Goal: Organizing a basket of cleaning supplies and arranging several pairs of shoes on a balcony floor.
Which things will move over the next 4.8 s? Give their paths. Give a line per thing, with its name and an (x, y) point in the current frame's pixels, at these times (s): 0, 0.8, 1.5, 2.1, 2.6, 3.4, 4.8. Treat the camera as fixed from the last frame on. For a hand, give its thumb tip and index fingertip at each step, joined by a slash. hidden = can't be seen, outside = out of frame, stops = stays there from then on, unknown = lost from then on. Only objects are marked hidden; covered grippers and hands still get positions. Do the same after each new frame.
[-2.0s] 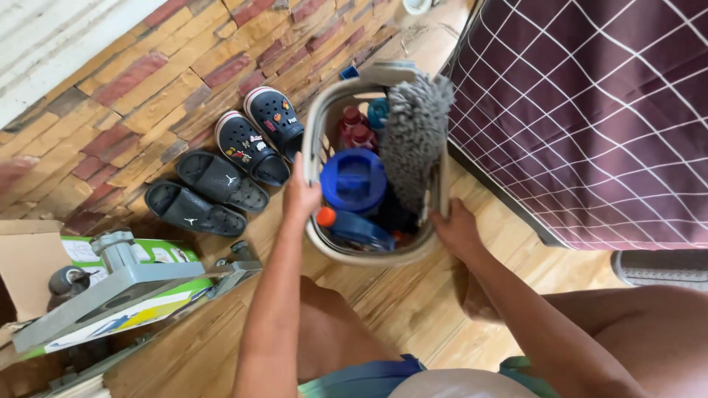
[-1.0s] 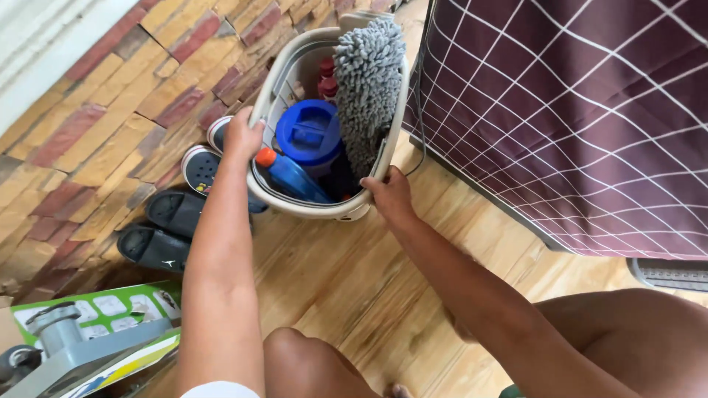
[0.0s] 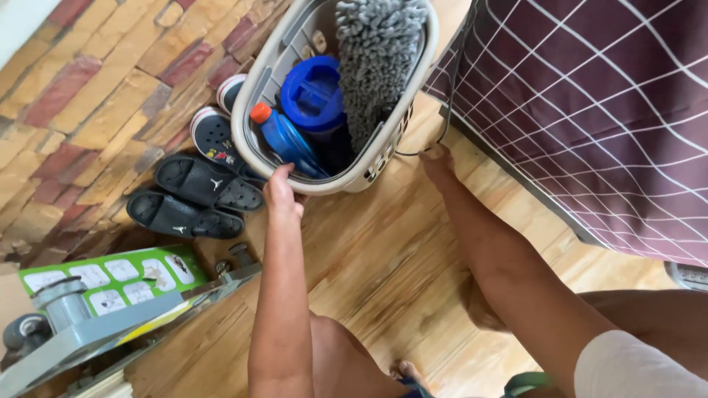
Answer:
beige basket of cleaning supplies: (335, 94) (365, 88) (361, 82) (361, 57) (371, 10) (364, 18) (340, 56)
black power cord: (438, 139) (526, 238) (423, 150) (489, 153) stops
left hand: (289, 165)/(294, 164) (329, 156)/(304, 175) (335, 149)/(324, 137) (369, 155)/(371, 137) (349, 125)/(327, 99) (281, 51)/(265, 54) (255, 30)/(251, 29)
right hand: (419, 151)/(429, 141) (516, 240)/(534, 235) (375, 225)/(404, 180) (371, 161)/(375, 136) (363, 129)/(372, 111) (385, 89)/(403, 72) (380, 116)/(420, 96)

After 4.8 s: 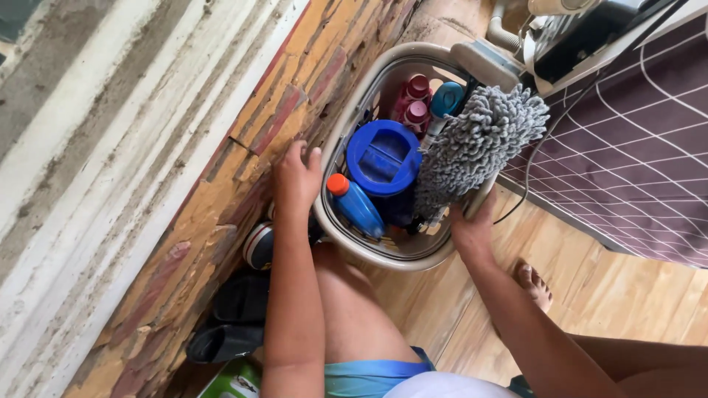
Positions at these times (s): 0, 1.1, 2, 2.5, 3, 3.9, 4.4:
beige basket of cleaning supplies: (409, 157) (413, 161) (403, 162) (408, 166) (413, 162) (428, 71) (434, 57)
small blue container: hidden hidden (302, 162) (288, 184) (393, 167) (370, 146) (356, 160)
left hand: (318, 149)/(305, 143) (387, 105)/(398, 120) (297, 183)/(300, 179) (306, 209)/(292, 211) (401, 203)/(389, 192) (383, 188)/(369, 163) (374, 195)/(358, 176)
right hand: (456, 203)/(492, 180) (463, 208)/(493, 183) (450, 205)/(482, 182) (428, 236)/(457, 216) (397, 270)/(398, 254) (418, 162)/(410, 160) (438, 121)/(431, 122)

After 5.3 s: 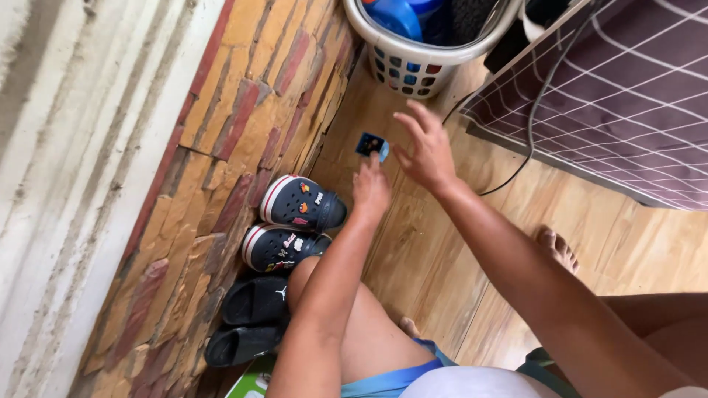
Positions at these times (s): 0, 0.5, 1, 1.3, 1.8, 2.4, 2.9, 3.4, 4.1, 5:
small blue container: (373, 147) (380, 159) (360, 110) (366, 108) (366, 108) (366, 108) (366, 108) hidden hidden hidden
left hand: (384, 176)/(377, 171) (394, 218)/(387, 192) (409, 224)/(390, 192) (408, 176)/(391, 158) (444, 164)/(408, 143) unknown
right hand: (392, 148)/(397, 114) (382, 177)/(383, 142) (362, 125)/(362, 92) (391, 140)/(399, 119) (491, 131)/(491, 99) unknown

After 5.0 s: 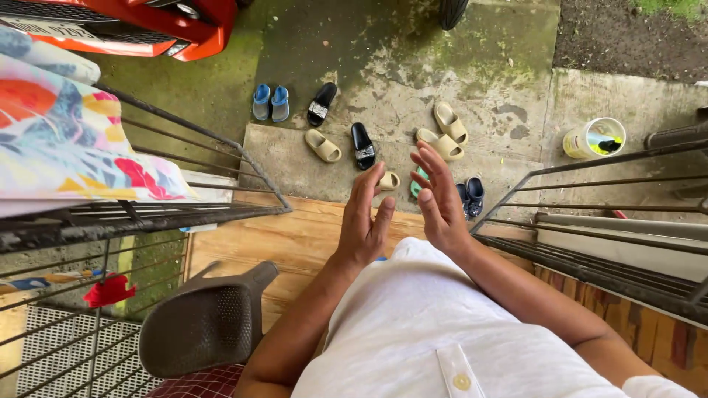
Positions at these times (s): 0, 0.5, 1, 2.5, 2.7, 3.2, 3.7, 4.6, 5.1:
left hand: (392, 199)/(381, 164) (360, 131)/(338, 97) (345, 62)/(306, 29) outside outside outside outside (224, 35)/(225, 70) outside/(419, 17)
right hand: (423, 192)/(422, 152) (400, 112)/(402, 82) (375, 30)/(372, 4) outside outside outside outside (185, 18)/(181, 59) outside/(381, 33)

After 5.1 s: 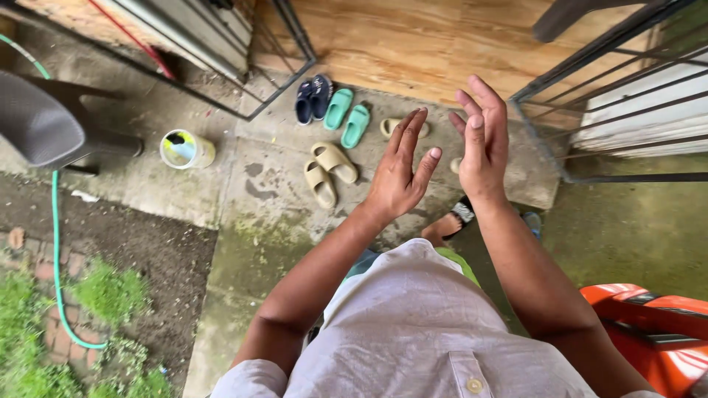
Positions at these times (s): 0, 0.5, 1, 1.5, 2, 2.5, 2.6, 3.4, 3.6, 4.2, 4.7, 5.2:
pair of small navy clogs: (313, 99) (313, 99) (313, 99) (313, 99) (313, 99) (317, 97) (317, 96) (290, 107) (293, 104) (314, 97) stops
mint green slide: (355, 126) (355, 126) (355, 126) (355, 126) (355, 126) (355, 126) (355, 126) (355, 126) (355, 126) (355, 126) (355, 126) (359, 108)
left hand: (438, 151)/(422, 109) (290, 157)/(275, 127) (314, 151)/(311, 138) (291, 89)/(283, 76) (301, 111)/(309, 117) (308, 97)/(316, 100) (307, 94)/(317, 97) (280, 105)/(286, 101) (285, 104)/(290, 102) (306, 92)/(311, 85) (332, 109)/(338, 114) (340, 100)/(345, 101)
right hand: (477, 118)/(478, 84) (353, 142)/(359, 113) (333, 110)/(338, 92) (300, 74)/(311, 62) (329, 118)/(335, 111) (333, 128)/(339, 121) (332, 128)/(337, 122) (312, 123)/(317, 117) (318, 124)/(323, 119) (330, 127)/(338, 122) (355, 125)/(358, 127) (355, 104)/(353, 107)

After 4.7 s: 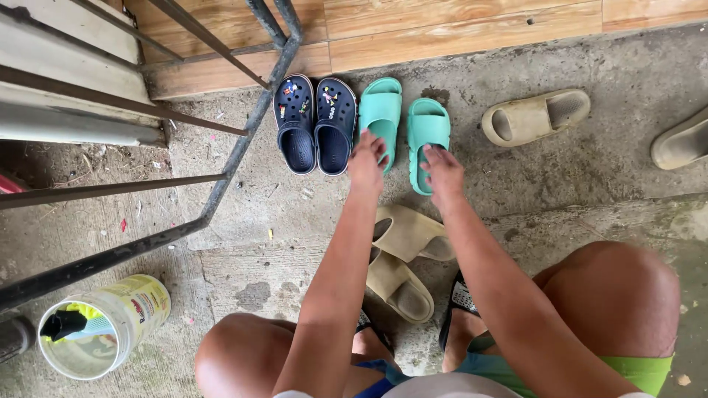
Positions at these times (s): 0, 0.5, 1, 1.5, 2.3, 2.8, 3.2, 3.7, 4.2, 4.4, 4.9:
mint green slide: (379, 119) (371, 102) (376, 116) stops
mint green slide: (428, 139) (416, 108) (420, 118) stops
large beige slide: (397, 286) (397, 286) (400, 283) (409, 280) (377, 222) (452, 161) (468, 91) (469, 85) (474, 96) stops
large beige slide: (412, 233) (412, 233) (412, 233) (412, 233) (420, 236) (495, 168) (503, 105) (517, 83) (525, 87) stops
small worn beige slide: (535, 117) (535, 117) (535, 117) (555, 146) (550, 149) (550, 149) (550, 149) (550, 149) (557, 150) (543, 150) (526, 151)
left hand: (363, 131)/(375, 135) (366, 107)/(374, 104) (408, 261)/(380, 243) (412, 280)/(377, 249) (409, 219)/(409, 196) (491, 168)/(493, 132) (496, 88)/(509, 60) (498, 91)/(504, 67) (557, 139)/(560, 104) (569, 135)/(574, 108) (574, 167)/(580, 153)
right hand: (426, 147)/(428, 148) (406, 104)/(402, 110) (503, 139)/(527, 122) (540, 147)/(555, 150) (424, 259)/(419, 209) (486, 176)/(500, 141) (499, 86)/(508, 63) (511, 93)/(522, 67) (567, 133)/(591, 116) (589, 125)/(615, 106) (643, 121)/(679, 110)

